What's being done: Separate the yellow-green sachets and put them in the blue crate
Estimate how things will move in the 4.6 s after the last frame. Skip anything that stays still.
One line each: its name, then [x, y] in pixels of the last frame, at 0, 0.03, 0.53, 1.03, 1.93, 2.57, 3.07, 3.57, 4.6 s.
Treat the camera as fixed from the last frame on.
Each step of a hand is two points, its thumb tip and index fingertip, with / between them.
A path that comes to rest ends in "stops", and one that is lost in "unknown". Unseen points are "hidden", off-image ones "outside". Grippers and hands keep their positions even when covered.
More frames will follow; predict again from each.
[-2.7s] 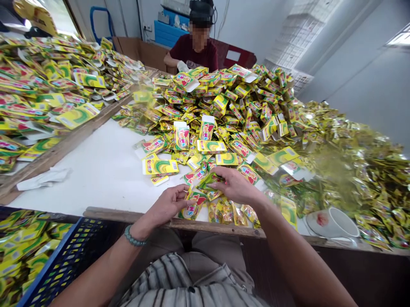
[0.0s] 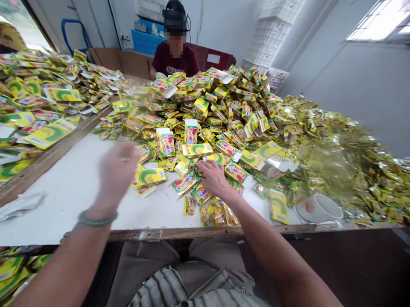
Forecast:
yellow watermelon-print carton: [217, 181] [217, 181] [217, 181] [217, 181] [217, 181] [217, 181] [217, 181] [221, 190] [198, 181]
yellow sachet: [189, 205] [189, 205] [189, 205] [190, 208] [188, 202] [191, 206] [207, 202] hidden hidden
green sachet: [199, 171] [199, 172] [199, 198] [215, 198] [203, 208] [203, 209] [221, 206] [252, 208] hidden
right hand: [206, 177]/[196, 165] [205, 175]/[195, 165] [199, 194]/[197, 188] [211, 197]/[209, 195] [202, 206]/[200, 204] [205, 207]/[203, 206] [216, 204]/[213, 204] [245, 204]/[243, 204] unknown

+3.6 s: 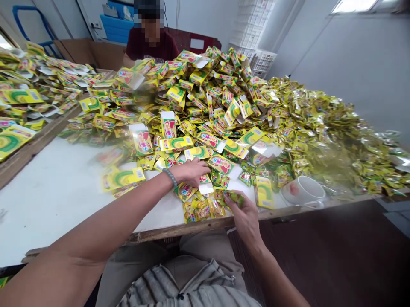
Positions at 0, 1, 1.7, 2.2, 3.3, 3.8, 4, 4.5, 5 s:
yellow watermelon-print carton: [205, 182] [175, 177] [171, 178] [172, 181] [171, 184] [171, 185] hidden hidden hidden
yellow watermelon-print carton: [220, 164] [220, 164] [220, 164] [220, 164] [220, 164] [220, 164] [215, 169] [196, 185] [183, 184]
green sachet: [233, 199] hidden [188, 174] [188, 179] hidden hidden hidden hidden hidden
left hand: [195, 182]/[208, 177] [179, 184]/[182, 179] [180, 183]/[184, 175] [181, 186]/[184, 179] [179, 185]/[183, 182] [177, 189]/[178, 180] unknown

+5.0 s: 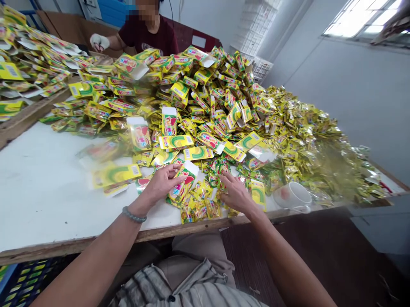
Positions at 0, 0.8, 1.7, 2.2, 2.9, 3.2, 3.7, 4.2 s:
yellow watermelon-print carton: [182, 183] [181, 192] [186, 195] [183, 194] [180, 192] [179, 192] [182, 190] [183, 189]
green sachet: [223, 177] [207, 179] [204, 182] [200, 180] hidden hidden hidden hidden
yellow sachet: hidden hidden [223, 174] [223, 177] [199, 177] [197, 176] [198, 177] [195, 177]
left hand: [190, 177]/[185, 169] [193, 188]/[191, 178] [198, 189]/[194, 181] [195, 188]/[192, 179] [196, 185]/[194, 177] [195, 182]/[193, 175] [195, 181]/[193, 175] [197, 185]/[196, 177]
right hand: [223, 190]/[217, 175] [206, 178]/[204, 176] [216, 176]/[221, 174] [219, 179]/[229, 183] [196, 178]/[205, 180] [197, 176]/[204, 173] [196, 181]/[207, 176] [195, 180]/[200, 180]

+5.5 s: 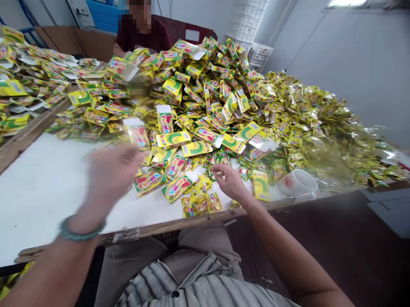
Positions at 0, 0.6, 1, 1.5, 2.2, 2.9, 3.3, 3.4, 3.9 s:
yellow sachet: [204, 182] [207, 178] [200, 178] [198, 180] [195, 177] [196, 178] [196, 177] hidden hidden
green sachet: hidden hidden hidden hidden [225, 169] [230, 186] [210, 176] [200, 171] [194, 178]
right hand: [214, 174]/[210, 170] [205, 179]/[210, 178] [197, 176]/[200, 174] [201, 173]/[203, 172] [225, 170]/[220, 158] [229, 185]/[229, 180] unknown

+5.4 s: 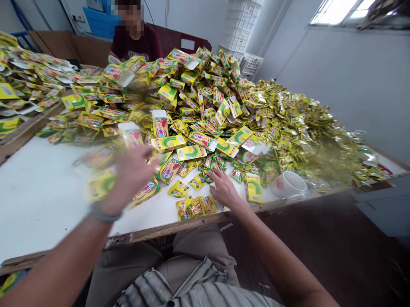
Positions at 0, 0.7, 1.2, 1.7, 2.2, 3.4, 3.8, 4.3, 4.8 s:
yellow watermelon-print carton: [191, 153] [191, 153] [191, 153] [191, 153] [191, 153] [199, 152] [182, 163] [177, 160] [178, 161]
yellow sachet: [197, 182] [194, 173] [185, 165] [184, 166] [183, 166] hidden hidden hidden hidden
green sachet: [209, 177] [208, 160] [200, 167] [194, 169] [193, 171] [216, 161] [216, 160] [188, 155] [185, 158]
right hand: [213, 184]/[207, 175] [211, 154]/[210, 157] [201, 164]/[202, 163] [191, 171]/[195, 162] [196, 169]/[201, 169] [212, 158]/[215, 157] [212, 157]/[214, 155] [182, 157]/[185, 156] [184, 156]/[183, 162]

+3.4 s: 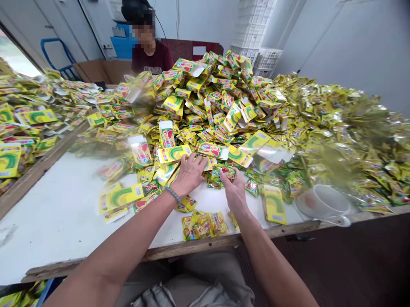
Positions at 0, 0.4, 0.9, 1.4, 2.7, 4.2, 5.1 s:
yellow watermelon-print carton: [206, 163] [187, 176] [182, 173] [183, 174] hidden hidden hidden
green sachet: [225, 174] [224, 173] [193, 168] [190, 171] hidden hidden hidden
yellow sachet: hidden hidden hidden hidden [194, 180] [188, 178] [184, 172]
green sachet: hidden hidden hidden hidden [209, 176] hidden [192, 178]
yellow watermelon-print carton: [211, 150] [211, 150] [211, 150] [211, 150] [211, 150] hidden [194, 156]
left hand: [203, 174]/[206, 161] [193, 178]/[191, 179] [189, 179]/[189, 173] [191, 178]/[193, 171] [134, 167]/[132, 164] [190, 175]/[188, 176] [190, 177]/[183, 174]
right hand: [219, 171]/[224, 168] [219, 170]/[222, 167] [187, 170]/[190, 169] [188, 170]/[189, 175] [212, 175]/[205, 172] unknown

